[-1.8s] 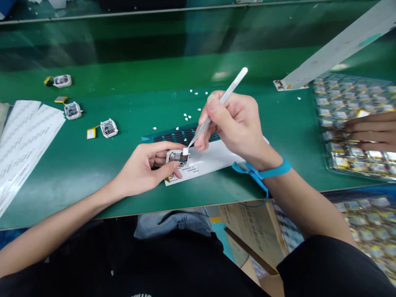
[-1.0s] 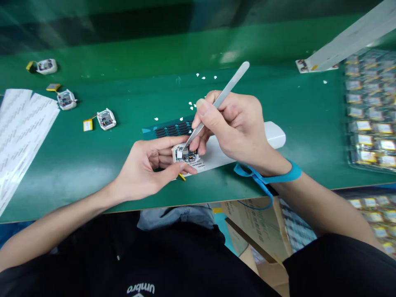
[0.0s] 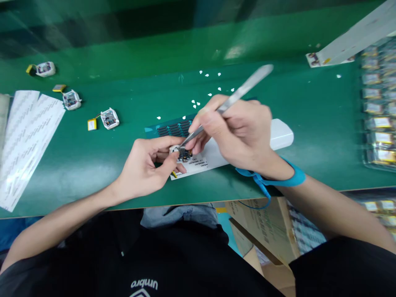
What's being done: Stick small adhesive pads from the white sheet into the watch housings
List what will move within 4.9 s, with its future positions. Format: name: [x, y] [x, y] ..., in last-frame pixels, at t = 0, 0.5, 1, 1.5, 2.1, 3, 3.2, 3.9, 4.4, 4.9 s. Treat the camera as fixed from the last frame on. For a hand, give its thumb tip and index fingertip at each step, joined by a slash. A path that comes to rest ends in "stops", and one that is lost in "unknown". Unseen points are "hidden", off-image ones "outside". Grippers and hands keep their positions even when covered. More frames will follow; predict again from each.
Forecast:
metal tweezers: [224, 106] [195, 122] [196, 116] [202, 118] [212, 122] [190, 161] [190, 159] [189, 153] [186, 147] [188, 145]
white watch housing with battery: [181, 153] [150, 153] [154, 145] [151, 146] [135, 109] [134, 119] [136, 118] [134, 113] [142, 109] [112, 56]
thin black adhesive strip: hidden hidden hidden hidden [167, 91] [152, 131] [152, 129] [148, 126] hidden hidden
left hand: [188, 154]/[198, 152] [154, 148]/[162, 151] [158, 143]/[163, 146] [156, 141]/[159, 146] [144, 109]/[142, 111] [153, 121]/[136, 124] [155, 118]/[139, 125] [153, 112]/[138, 117] [152, 110]/[136, 108] [115, 99]/[114, 94]
right hand: [198, 107]/[198, 135] [177, 128]/[177, 140] [178, 121]/[175, 133] [180, 122]/[164, 124] [199, 114]/[175, 106] [179, 148]/[161, 152] [182, 149]/[158, 149] [184, 142]/[156, 141] [182, 137]/[164, 134] [185, 133]/[163, 132]

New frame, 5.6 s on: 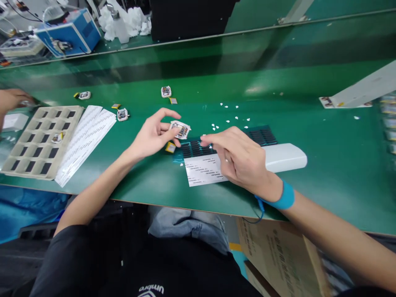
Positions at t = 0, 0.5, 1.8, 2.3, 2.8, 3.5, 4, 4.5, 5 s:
metal tweezers: [218, 152] [219, 161] [231, 154] [231, 160] [248, 110] [214, 164] [216, 154] [218, 142] [245, 129]
white watch housing with battery: [180, 130] [187, 143] [191, 148] [191, 148] [187, 144] [189, 151] [190, 153] [195, 153] [198, 169]
left hand: [186, 132]/[178, 122] [200, 144]/[192, 141] [200, 152]/[203, 146] [198, 150]/[200, 145] [193, 146]/[193, 139] [198, 156]/[190, 151] [204, 151]/[190, 153] [209, 156]/[192, 153] [201, 174]/[208, 172]
right hand: [213, 146]/[194, 137] [197, 150]/[194, 143] [205, 145]/[199, 144] [208, 143]/[200, 142] [222, 126]/[219, 105] [214, 150]/[197, 151] [207, 155]/[195, 154] [193, 150]/[199, 155] [234, 113]/[225, 149]

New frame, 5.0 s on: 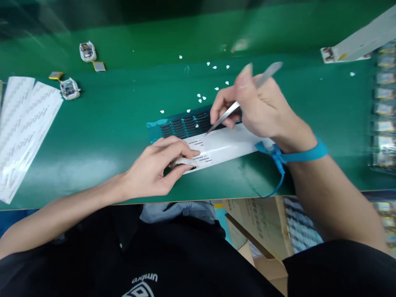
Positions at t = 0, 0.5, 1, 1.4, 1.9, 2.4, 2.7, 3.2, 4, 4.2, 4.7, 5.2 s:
metal tweezers: [243, 99] [223, 120] [220, 117] [237, 81] [218, 99] [219, 98] [227, 103] [206, 108] [198, 119] [220, 102] [224, 135] [203, 151]
white watch housing with battery: [182, 163] [194, 159] [193, 161] [179, 147] [182, 145] [183, 144] [178, 144] [167, 134] [171, 136] [175, 144] [145, 101] [144, 110]
small white adhesive pad: hidden hidden [208, 157] [197, 132] [179, 143] [179, 143] hidden hidden hidden hidden hidden hidden
thin black adhesive strip: hidden hidden hidden hidden hidden hidden hidden hidden hidden [171, 95] [168, 100] [154, 122]
left hand: [186, 163]/[194, 160] [186, 160]/[190, 159] [186, 159]/[190, 158] [186, 147]/[187, 144] [189, 160]/[196, 134] [188, 159]/[196, 135] [185, 146]/[190, 136] [163, 132]/[170, 134] [161, 133]/[166, 136] [165, 138]/[170, 140] [142, 101]/[149, 100] [153, 115]/[135, 120]
right hand: [230, 71]/[214, 129] [201, 116]/[211, 144] [206, 135]/[214, 142] [214, 74]/[214, 107] [189, 102]/[197, 128] [186, 105]/[195, 129] [195, 106]/[198, 133] [180, 111]/[181, 130] [179, 120]/[170, 126] [194, 103]/[179, 102] [193, 123]/[181, 114] [185, 138]/[164, 131]

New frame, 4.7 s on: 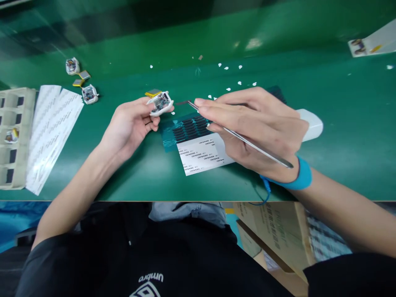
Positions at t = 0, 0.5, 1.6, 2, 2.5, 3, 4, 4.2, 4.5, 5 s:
metal tweezers: [239, 135] [216, 152] [217, 158] [217, 152] [227, 142] [229, 142] [224, 146] [224, 146] [223, 146] [242, 150]
white watch housing with battery: [161, 103] [161, 112] [164, 116] [165, 113] [168, 108] [152, 100] outside stops
white watch housing with battery: [90, 94] [90, 94] [90, 94] [90, 94] [90, 94] [90, 94] [121, 100] [121, 103] [117, 87] [161, 113]
thin black adhesive strip: [183, 102] [168, 123] [170, 129] [170, 127] hidden hidden hidden hidden hidden hidden
left hand: [156, 103]/[162, 102] [166, 117]/[150, 121] [170, 122]/[154, 128] [174, 117]/[156, 125] [175, 110]/[159, 111] [159, 107]/[149, 117] [131, 104]/[131, 89] [130, 108]/[125, 106] [132, 84]/[125, 89] [180, 110]/[171, 113]
right hand: [207, 124]/[196, 115] [197, 138]/[178, 131] [197, 141]/[176, 139] [194, 139]/[176, 137] [199, 134]/[179, 131] [200, 134]/[184, 128] [202, 135]/[189, 129] [201, 135]/[187, 131] [201, 136]/[184, 131] [207, 136]/[192, 128]

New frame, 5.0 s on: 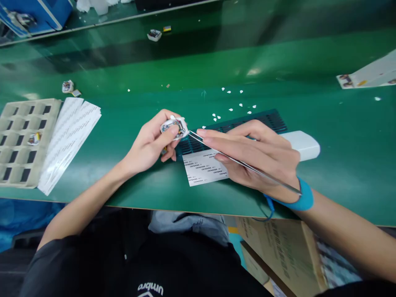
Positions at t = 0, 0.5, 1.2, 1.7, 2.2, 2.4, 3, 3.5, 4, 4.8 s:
metal tweezers: [244, 164] [257, 158] [252, 164] [255, 162] [253, 161] [245, 164] [208, 169] [224, 156] [250, 129] [219, 160]
white watch housing with battery: [174, 129] [182, 140] [182, 140] [181, 139] [182, 139] [182, 140] [189, 144] [187, 152] [183, 146] [185, 150]
left hand: [189, 126]/[180, 128] [188, 144]/[191, 138] [193, 140]/[191, 136] [189, 140]/[190, 137] [186, 140]/[193, 134] [184, 142]/[192, 136] [181, 151]/[195, 141] [188, 153]/[203, 151] [191, 147]/[201, 146] [189, 152]/[191, 144]
right hand: [212, 150]/[200, 143] [214, 150]/[195, 145] [213, 152]/[200, 145] [214, 150]/[201, 141] [212, 149]/[203, 139] [212, 152]/[196, 147] [210, 150]/[192, 154] [205, 143]/[199, 144] [207, 138]/[200, 138] [213, 145]/[191, 145]

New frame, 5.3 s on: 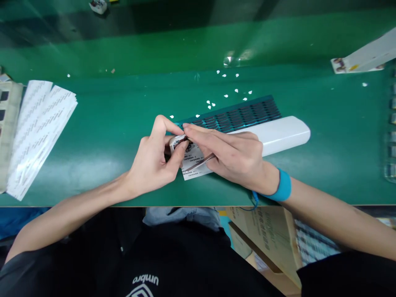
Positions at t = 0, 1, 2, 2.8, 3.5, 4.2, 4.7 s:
metal tweezers: [204, 160] [222, 134] [222, 133] [227, 113] [225, 113] [222, 115] [213, 119]
white watch housing with battery: [179, 145] [184, 148] hidden [193, 158] [195, 159] [168, 111] [171, 141]
small white adhesive pad: hidden hidden [215, 167] [193, 160] [192, 157] hidden hidden
left hand: [188, 142]/[179, 138] [193, 149]/[194, 137] [204, 173]/[208, 166] [201, 173]/[210, 160] [205, 174]/[207, 161] [207, 164]/[212, 130] [171, 143]/[180, 144]
right hand: [201, 143]/[176, 136] [188, 140]/[197, 150] [206, 141]/[214, 156] [204, 117]/[208, 134] [198, 123]/[206, 137] [200, 120]/[200, 135] [195, 126]/[192, 136]

